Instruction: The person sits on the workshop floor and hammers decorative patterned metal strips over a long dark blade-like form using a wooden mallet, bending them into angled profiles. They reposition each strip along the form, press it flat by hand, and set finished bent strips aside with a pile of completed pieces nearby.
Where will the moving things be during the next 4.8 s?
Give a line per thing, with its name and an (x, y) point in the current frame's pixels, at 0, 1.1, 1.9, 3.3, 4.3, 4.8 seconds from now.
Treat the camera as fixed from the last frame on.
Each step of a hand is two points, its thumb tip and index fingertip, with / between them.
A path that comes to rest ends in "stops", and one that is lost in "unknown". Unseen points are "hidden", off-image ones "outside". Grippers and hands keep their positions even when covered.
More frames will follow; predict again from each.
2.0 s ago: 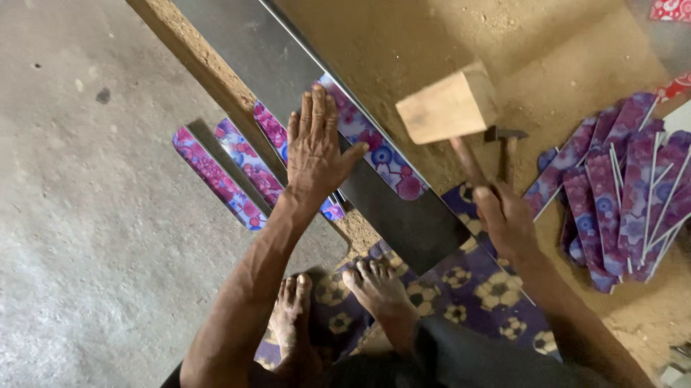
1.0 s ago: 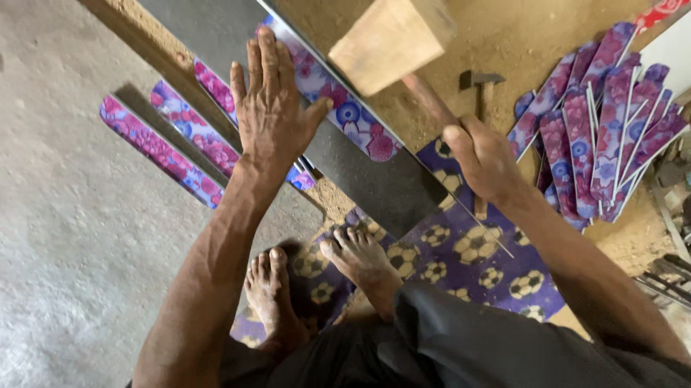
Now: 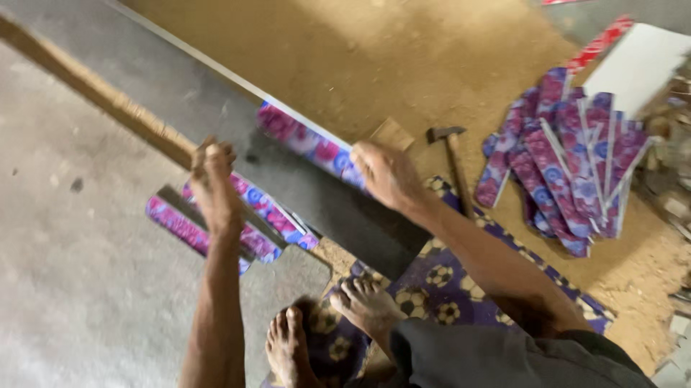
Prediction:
wooden mallet: (391, 138) (391, 138) (391, 138) (391, 138) (427, 160) (417, 209)
purple floral metal strip: (318, 149) (614, 206) hidden hidden hidden hidden
purple floral metal strip: (240, 226) (240, 226) (240, 226) (304, 214) (303, 231) (305, 244)
long thin metal rod: (259, 93) hidden (408, 218) (304, 211) (315, 223) (319, 235)
left hand: (213, 149)/(214, 136) (348, 312)/(352, 314) (293, 276)/(288, 278) (303, 220)/(278, 210) (310, 249)/(304, 223) (316, 263)/(308, 235)
right hand: (356, 156)/(359, 156) (607, 241)/(616, 229) (517, 331)/(508, 324) (407, 277)/(407, 267) (445, 254)/(452, 247) (421, 308)/(425, 306)

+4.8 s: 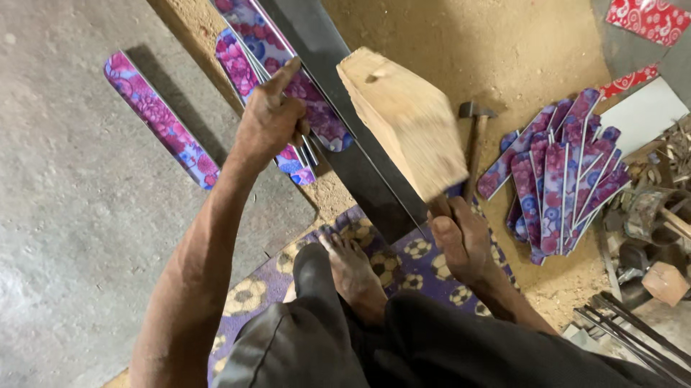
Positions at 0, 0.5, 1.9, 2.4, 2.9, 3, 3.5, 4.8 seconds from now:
wooden mallet: (410, 135) (394, 125) (406, 140) (418, 150) (474, 146) (414, 139) (439, 104) (375, 78)
purple floral metal strip: (286, 70) (295, 85) (306, 96) (320, 115) (332, 133) (332, 131) (332, 137) (337, 138)
long thin metal rod: (308, 73) (313, 95) (324, 109) (330, 128) (336, 144) (330, 141) (326, 146) (326, 146)
left hand: (293, 108)/(293, 61) (289, 118)/(289, 68) (289, 102)/(275, 63) unknown
right hand: (436, 213)/(433, 217) (435, 223)/(429, 231) (440, 226)/(436, 228) (430, 237)/(420, 248) (423, 246)/(410, 252) (416, 241)/(407, 248) (403, 215)/(397, 228) (383, 201)/(379, 215)

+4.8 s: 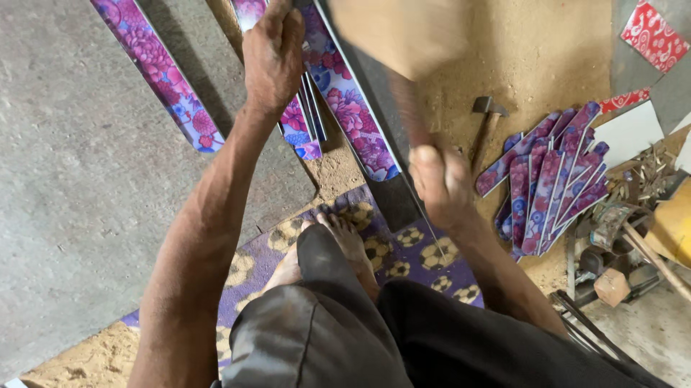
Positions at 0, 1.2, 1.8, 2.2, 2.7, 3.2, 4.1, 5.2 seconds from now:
wooden mallet: (399, 38) (537, 274) (535, 199) (431, 96) (440, 67) (468, 118) (608, 235) (528, 199)
purple floral metal strip: (345, 97) (354, 109) (353, 107) (352, 104) (355, 99) (365, 104) (501, 148) (476, 138)
long thin metal rod: (362, 92) (371, 108) (370, 106) (368, 98) (371, 97) (375, 92) (512, 153) (478, 141)
left hand: (291, 13)/(298, 4) (296, 24)/(296, 27) (297, 22)/(296, 12) (300, 20)/(296, 1) (295, 17)/(294, 6) (359, 72)/(349, 21) (500, 138)/(498, 130) (470, 128)/(464, 123)
right hand: (427, 147)/(415, 164) (475, 260)/(458, 249) (457, 218)/(453, 206) (446, 185)/(440, 180) (448, 156)/(445, 154) (452, 204)/(465, 206) (520, 264)/(519, 276) (556, 267)/(529, 263)

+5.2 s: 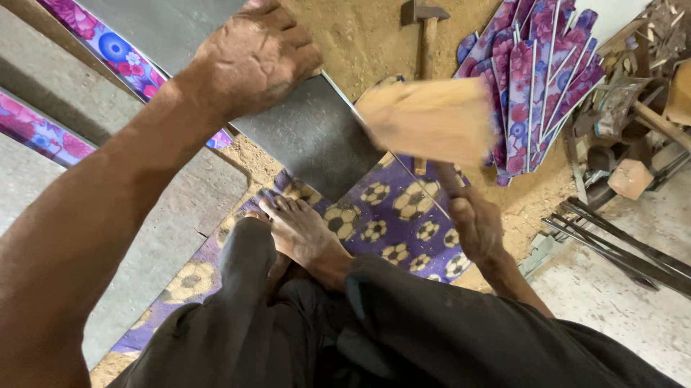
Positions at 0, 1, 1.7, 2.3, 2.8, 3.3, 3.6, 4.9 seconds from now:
wooden mallet: (432, 129) (402, 87) (350, 14) outside outside outside outside (612, 70)
purple floral metal strip: (322, 73) (274, 8) outside (248, 6) (264, 3) (262, 8) (268, 11) (275, 27)
long thin metal rod: (326, 78) (286, 20) outside (253, 10) (264, 2) (262, 8) (268, 11) (277, 27)
left hand: (306, 64)/(297, 58) outside outside outside (334, 120)/(340, 102) (327, 123)/(346, 99) (338, 124)/(346, 103) outside
right hand: (471, 208)/(452, 206) (438, 172)/(442, 185) (419, 118)/(416, 113) (377, 128)/(369, 121) (413, 125)/(408, 109) (386, 74)/(390, 88) (410, 94)/(406, 90) (448, 148)/(439, 144)

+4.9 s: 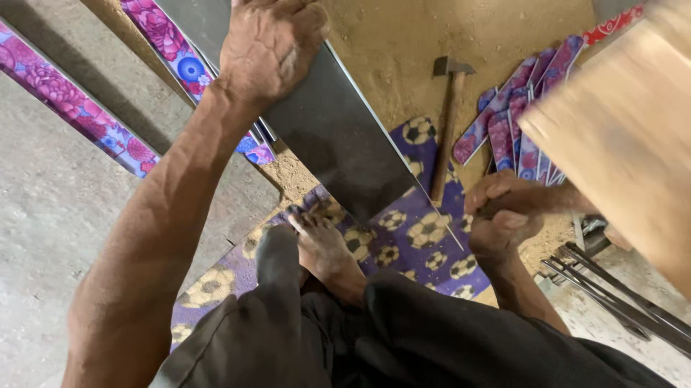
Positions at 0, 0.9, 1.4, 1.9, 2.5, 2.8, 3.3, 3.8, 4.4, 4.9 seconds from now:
wooden mallet: (621, 145) (548, 136) (487, 117) (516, 113) (448, 91) (415, 88) (410, 81) (370, 11) (338, 24) (432, 69)
purple floral metal strip: (348, 78) (353, 83) (357, 86) (362, 82) (325, 92) (321, 90) (320, 85) (315, 79) (312, 85) (316, 94)
long thin metal rod: (349, 78) (351, 79) (352, 80) (352, 68) (304, 35) (285, 28) (279, 17) (327, 76) stops
right hand: (485, 190)/(476, 185) (501, 216)/(491, 225) (499, 214)/(472, 237) (464, 199)/(469, 197) (429, 185)/(437, 186) (439, 179)/(451, 177) (455, 174)/(442, 174) (432, 133)/(431, 138) (426, 125)/(426, 131) (451, 159)/(445, 163)

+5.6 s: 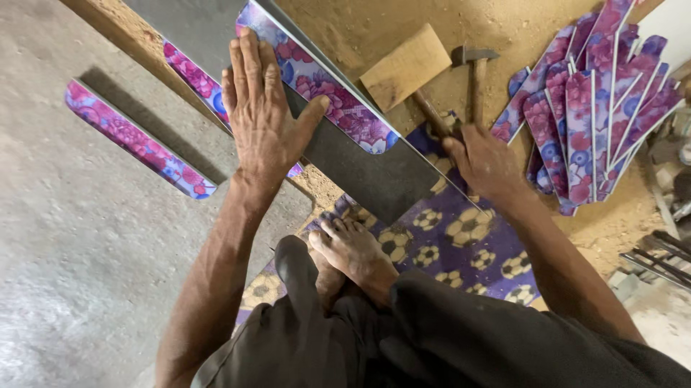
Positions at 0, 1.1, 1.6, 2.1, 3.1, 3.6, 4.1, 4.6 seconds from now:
purple floral metal strip: (318, 82) (378, 197) (423, 239) (653, 120) hidden hidden hidden hidden
purple floral metal strip: (140, 139) (140, 139) (140, 139) (140, 139) (162, 71) (246, 45) (236, 69) (237, 71)
long thin metal rod: (329, 67) (285, 118) hidden hidden (307, 49) (253, 44) (246, 65) (247, 69)
left hand: (322, 99)/(255, 40) (163, 2)/(180, 14) unknown
right hand: (445, 137)/(456, 133) (425, 209)/(426, 204) (451, 241)/(453, 235) (600, 170)/(612, 157) (408, 197)/(403, 184) (387, 185)/(387, 172) (407, 156)/(418, 141) (449, 158)/(454, 152)

